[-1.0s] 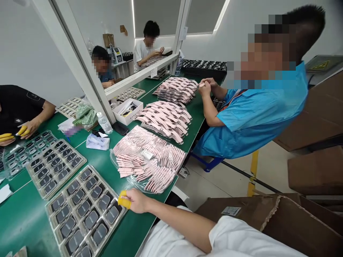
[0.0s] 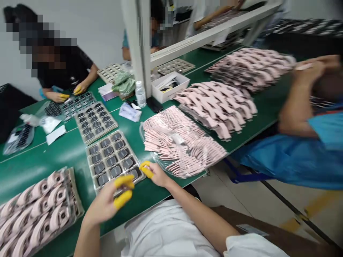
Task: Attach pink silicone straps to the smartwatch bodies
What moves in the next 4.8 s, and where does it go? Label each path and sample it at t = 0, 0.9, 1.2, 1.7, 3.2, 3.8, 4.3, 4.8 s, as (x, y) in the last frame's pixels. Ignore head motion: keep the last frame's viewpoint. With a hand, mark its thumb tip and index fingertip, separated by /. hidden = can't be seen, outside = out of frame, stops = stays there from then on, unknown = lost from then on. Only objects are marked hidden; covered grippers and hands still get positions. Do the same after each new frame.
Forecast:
smartwatch body: (116, 136) (116, 142) (117, 143) (120, 142) (125, 144) (124, 144) (122, 142) (124, 144)
left hand: (127, 182)/(129, 171) (117, 143)/(117, 142) (121, 143)/(120, 141) (122, 144)/(124, 136) (125, 147)/(130, 138) (124, 148)/(128, 139) (123, 147)/(126, 138) (123, 149)/(129, 140)
right hand: (142, 169)/(141, 172) (143, 176)/(144, 183) (136, 165)/(139, 171) (125, 143)/(128, 147) (126, 141)/(131, 150) (125, 146)/(127, 148) (125, 145)/(126, 146) (124, 145)/(129, 148)

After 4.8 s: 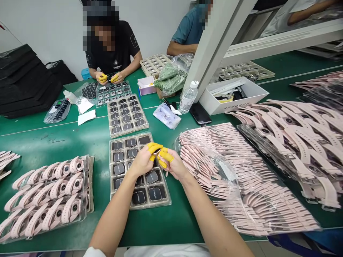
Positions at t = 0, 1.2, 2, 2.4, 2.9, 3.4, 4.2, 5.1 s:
smartwatch body: (157, 152) (150, 146) (152, 148) (153, 150) (153, 150) (156, 151) (135, 140) (145, 139)
pink strap with holes: (166, 166) (166, 164) hidden hidden hidden hidden (121, 139) (131, 136)
pink strap with buckle: hidden hidden (157, 151) (156, 154) (157, 154) (152, 150) (145, 144) (157, 142)
left hand: (152, 155)/(163, 147) (157, 148)/(155, 146) (153, 150)/(159, 142) (152, 151)/(161, 144) (153, 151)/(161, 144) (157, 153)/(161, 145) (134, 141)/(134, 138) (135, 132)/(134, 128)
right hand: (158, 154)/(160, 158) (159, 147)/(157, 156) (156, 153)/(157, 157) (155, 153)/(156, 157) (157, 151)/(158, 156) (157, 150)/(161, 156) (161, 151)/(161, 153) (184, 157)/(177, 151)

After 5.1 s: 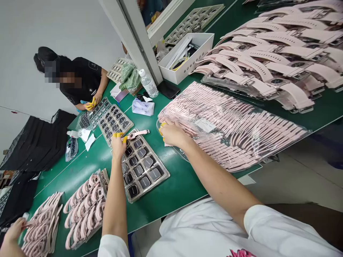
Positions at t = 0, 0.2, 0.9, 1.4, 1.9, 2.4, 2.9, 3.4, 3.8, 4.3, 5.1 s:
smartwatch body: hidden hidden (129, 150) (137, 151) (142, 151) (145, 152) (144, 152) (145, 152) (144, 151) (142, 150) (135, 154)
pink strap with holes: hidden hidden hidden (148, 155) (149, 158) (152, 158) (154, 156) (156, 156) (153, 154) (150, 153) (146, 156)
left hand: (124, 138)/(123, 135) (125, 143)/(125, 143) (131, 149)/(130, 147) (139, 153)/(138, 148) (141, 157)/(142, 146) (147, 159)/(145, 144) (101, 212)/(95, 192) (92, 206)/(102, 199) (103, 189)/(115, 183) (133, 160)/(129, 146) (135, 156)/(137, 151)
right hand: (167, 137)/(161, 135) (167, 138)/(162, 135) (159, 137)/(161, 137) (137, 147)/(144, 146) (137, 150)/(144, 153) (138, 153)/(145, 151) (142, 152)/(145, 147) (141, 151)/(145, 147) (141, 151)/(145, 147) (138, 150)/(144, 146) (139, 143)/(143, 152)

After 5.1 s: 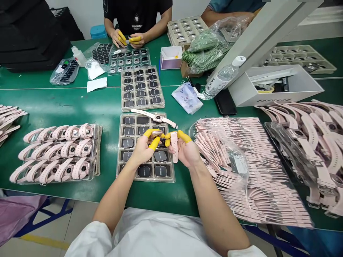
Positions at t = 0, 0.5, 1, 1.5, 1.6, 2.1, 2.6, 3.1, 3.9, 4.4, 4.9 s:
smartwatch body: (157, 134) (161, 138) (160, 139) (161, 139) (161, 139) (159, 137) (123, 127) (160, 139) stops
pink strap with holes: (174, 147) (171, 151) (170, 152) (172, 148) (172, 148) (177, 155) (146, 132) (170, 158) stops
left hand: (160, 139)/(161, 133) (159, 143)/(166, 132) (158, 142)/(167, 134) (162, 144)/(166, 137) (162, 145)/(166, 139) (163, 141)/(162, 135) (127, 122)/(125, 125) (159, 141)/(169, 132) (160, 141)/(170, 134) (160, 140)/(167, 132) (157, 141)/(168, 133)
right hand: (178, 129)/(169, 140) (162, 143)/(163, 145) (165, 142)/(165, 144) (165, 139)/(169, 138) (165, 139)/(169, 138) (168, 135)/(166, 138) (171, 140)/(174, 141) (161, 144)/(164, 147) (164, 142)/(166, 147) (168, 138)/(169, 143) (162, 141)/(164, 146)

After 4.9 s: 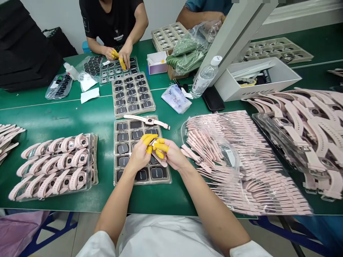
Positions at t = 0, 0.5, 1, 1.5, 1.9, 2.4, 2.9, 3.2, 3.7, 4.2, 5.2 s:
smartwatch body: (152, 142) (152, 145) (155, 144) (141, 140) (136, 124) stops
smartwatch body: (122, 126) (122, 126) (122, 126) (122, 126) hidden hidden hidden hidden (150, 136) (152, 141) (150, 137)
pink strap with holes: (160, 158) (159, 159) (161, 163) (137, 135) (125, 120) (121, 119) stops
pink strap with buckle: (156, 143) (159, 144) (162, 144) (155, 144) (148, 129) (147, 126) stops
pink strap with holes: hidden hidden hidden hidden hidden hidden hidden (185, 152) (185, 152) (186, 154) (168, 159)
left hand: (150, 145)/(158, 136) (154, 148)/(158, 139) (159, 151)/(163, 137) (137, 142)/(141, 136) (125, 123)/(128, 124) (127, 119)/(126, 118) (120, 129)/(120, 126) (119, 126)/(118, 125) (154, 140)/(155, 135) (154, 143)/(156, 138) (151, 141)/(153, 132)
right hand: (153, 144)/(156, 149) (152, 146)/(158, 150) (160, 145)/(163, 148) (161, 149)/(163, 151) (194, 150)/(193, 149) (189, 146)/(186, 141) (186, 149)/(181, 144) (188, 146)/(184, 144) (186, 150)/(183, 145) (187, 147)/(187, 146) (157, 146)/(159, 146)

